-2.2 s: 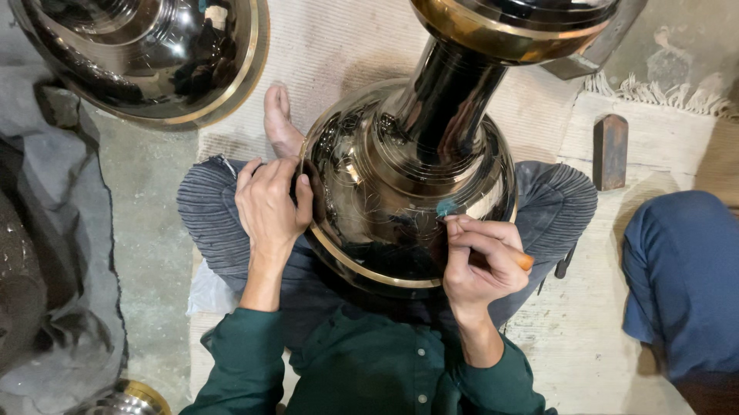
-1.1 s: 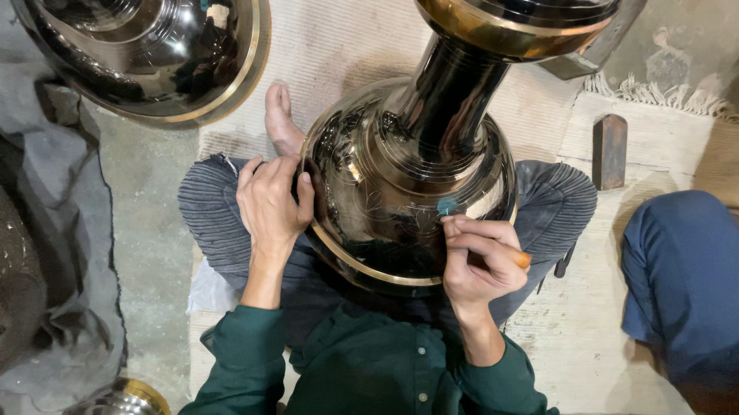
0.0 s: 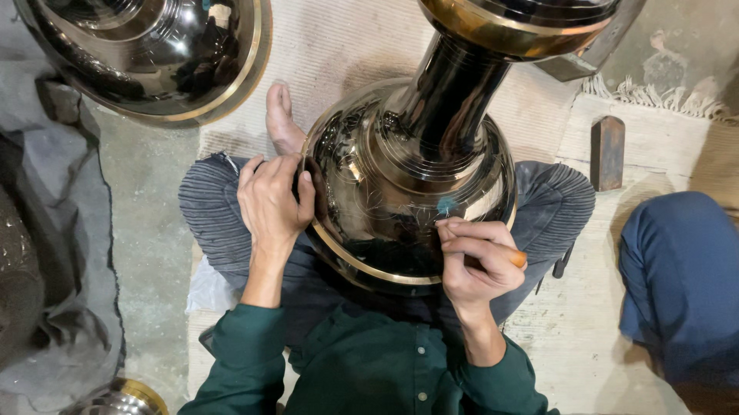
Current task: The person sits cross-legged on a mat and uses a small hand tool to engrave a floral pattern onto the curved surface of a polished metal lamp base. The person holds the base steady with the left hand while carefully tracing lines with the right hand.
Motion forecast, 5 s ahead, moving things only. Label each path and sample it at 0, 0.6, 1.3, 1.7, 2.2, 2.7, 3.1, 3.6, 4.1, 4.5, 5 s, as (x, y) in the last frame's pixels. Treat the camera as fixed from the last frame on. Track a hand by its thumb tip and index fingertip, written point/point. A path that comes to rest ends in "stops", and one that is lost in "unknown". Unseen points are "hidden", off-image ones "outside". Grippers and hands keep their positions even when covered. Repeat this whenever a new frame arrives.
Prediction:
black and brass lamp base: (432, 145) (433, 147) (427, 142) (428, 135) (433, 133) (432, 130) (424, 134) (436, 141) (437, 146) stops
orange-handled engraving tool: (487, 243) (487, 245) (536, 249) (505, 266) (493, 274) (451, 305) (453, 303) (545, 269) (500, 221) (497, 228) (493, 227)
left hand: (306, 171)/(300, 158) (306, 171)/(300, 159) (304, 171)/(296, 164) (308, 182)/(297, 153) (334, 195)/(302, 149) (316, 122)/(317, 96) (309, 134)/(310, 110) (327, 194)/(309, 144) stops
right hand: (442, 226)/(447, 243) (441, 229)/(445, 245) (514, 232)/(508, 245) (501, 229)/(487, 247) (505, 230)/(486, 238) (458, 263)/(456, 286) (439, 275)/(433, 269) (501, 259)/(515, 250) (453, 212)/(468, 196) (450, 215)/(458, 217) (445, 218)/(451, 224)

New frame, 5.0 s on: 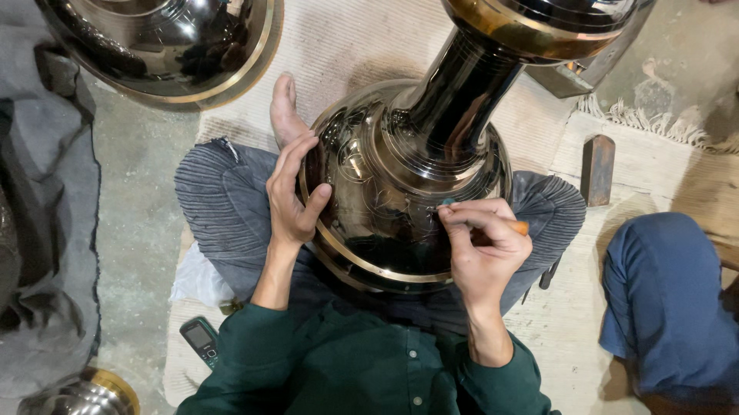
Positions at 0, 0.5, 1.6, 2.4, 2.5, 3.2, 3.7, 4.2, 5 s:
orange-handled engraving tool: (488, 220) (487, 218) (486, 210) (484, 210) (484, 210) (486, 209) (494, 196) (496, 195) (498, 202)
right hand: (443, 210)/(448, 216) (442, 211)/(448, 218) (449, 214)/(448, 220) (448, 216)/(449, 227) (446, 218)/(449, 230) (445, 221)/(452, 234) (450, 202)/(463, 179) (449, 201)/(462, 210) (451, 203)/(466, 215)

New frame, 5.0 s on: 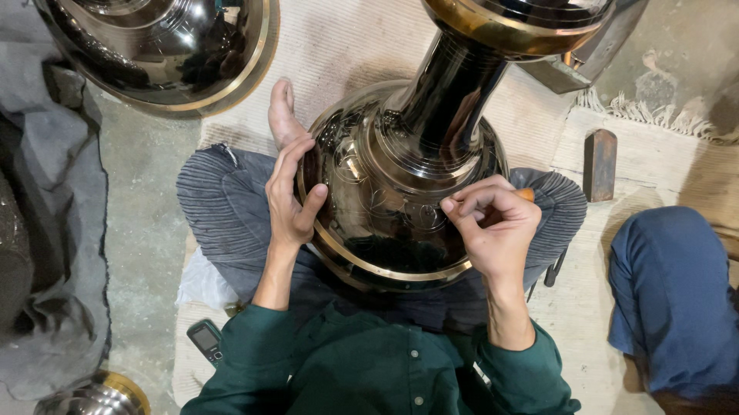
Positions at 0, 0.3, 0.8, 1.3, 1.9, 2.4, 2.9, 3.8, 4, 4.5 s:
orange-handled engraving tool: (493, 198) (494, 200) (494, 207) (494, 215) (493, 222) (490, 228) (488, 231) (466, 191) (458, 186) (449, 180)
right hand: (447, 201)/(462, 213) (448, 202)/(462, 216) (447, 207)/(460, 220) (447, 210)/(461, 225) (447, 212)/(460, 229) (443, 219)/(456, 234) (441, 223)/(453, 238) (426, 199)/(435, 170) (420, 199)/(435, 153) (417, 194)/(425, 157)

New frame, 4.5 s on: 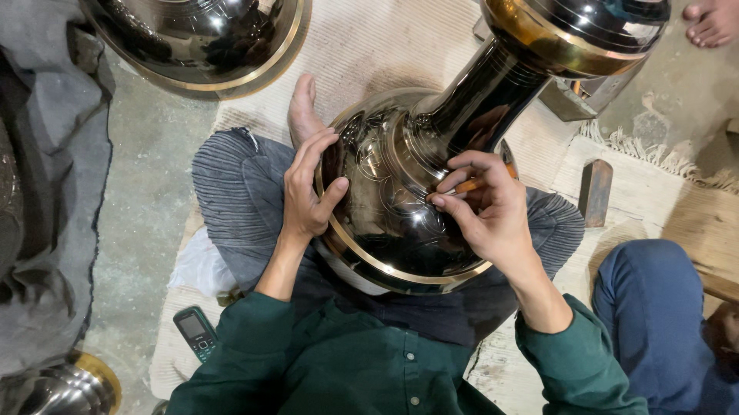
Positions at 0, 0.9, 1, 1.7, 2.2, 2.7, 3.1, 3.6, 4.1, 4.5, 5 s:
orange-handled engraving tool: (473, 184) (474, 185) (476, 186) (479, 189) (480, 190) (481, 192) (482, 191) (484, 196) (486, 198) (487, 200) (528, 232)
right hand: (440, 195)/(452, 160) (437, 196)/(461, 203) (436, 197)/(465, 204) (441, 200)/(475, 207) (442, 202)/(475, 209) (443, 202)/(477, 212) (442, 203)/(477, 213) (446, 205)/(482, 219) (447, 209)/(486, 222) (450, 212)/(492, 227) (493, 215)/(504, 219)

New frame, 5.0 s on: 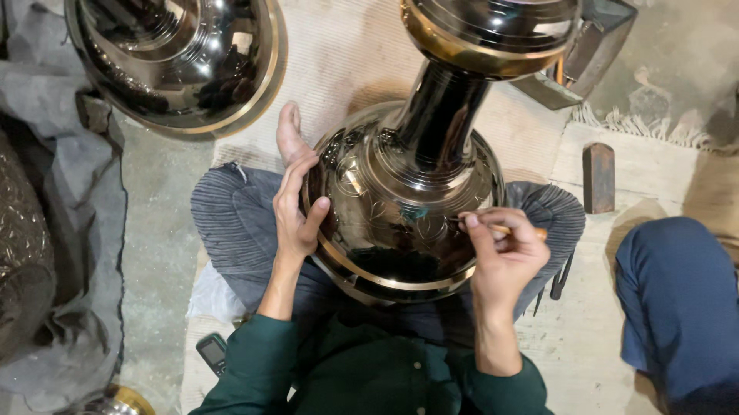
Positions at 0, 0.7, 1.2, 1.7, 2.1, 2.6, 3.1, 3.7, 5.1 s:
orange-handled engraving tool: (506, 231) (496, 235) (489, 237) (488, 238) (487, 239) (486, 240) (483, 242) (482, 243) (537, 245)
right hand: (470, 218)/(479, 221) (457, 217)/(465, 223) (449, 219)/(454, 228) (447, 221)/(454, 233) (447, 223)/(451, 235) (444, 223)/(450, 237) (441, 230)/(447, 242) (442, 229)/(447, 242) (510, 237)/(520, 236)

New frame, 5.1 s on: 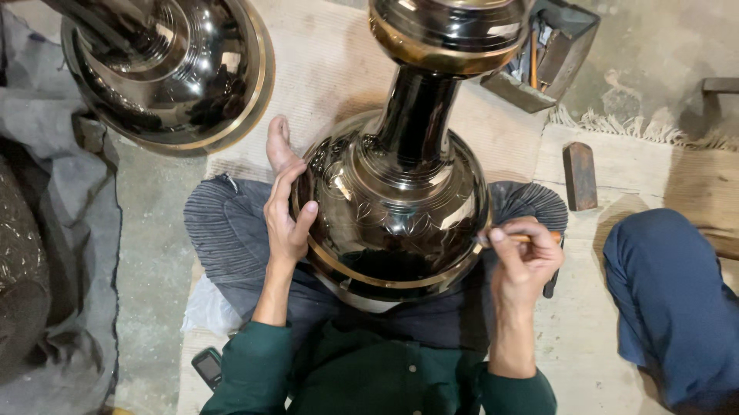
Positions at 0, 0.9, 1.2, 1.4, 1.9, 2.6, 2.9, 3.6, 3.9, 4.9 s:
black and brass lamp base: (408, 158) (404, 150) (402, 145) (400, 141) (399, 147) (407, 148) (408, 152) stops
orange-handled engraving tool: (522, 239) (478, 276) (464, 288) (446, 294) (445, 303) (452, 300) (469, 302) (469, 209) (469, 212) (465, 215)
left hand: (316, 201)/(302, 166) (311, 186)/(301, 156) (304, 164)/(308, 139) (299, 139)/(308, 126) (291, 139)/(296, 131) (410, 245)/(362, 177) (479, 329)/(474, 306) (357, 257)/(317, 208) (351, 260)/(312, 205) (346, 260)/(309, 206)
right hand: (496, 232)/(505, 231) (483, 233)/(465, 244) (471, 243)/(454, 250) (451, 255)/(444, 271) (446, 267)/(433, 264) (459, 263)/(446, 271) (452, 287)/(449, 281) (432, 209)/(438, 200) (430, 208)/(434, 208) (424, 212)/(429, 213)

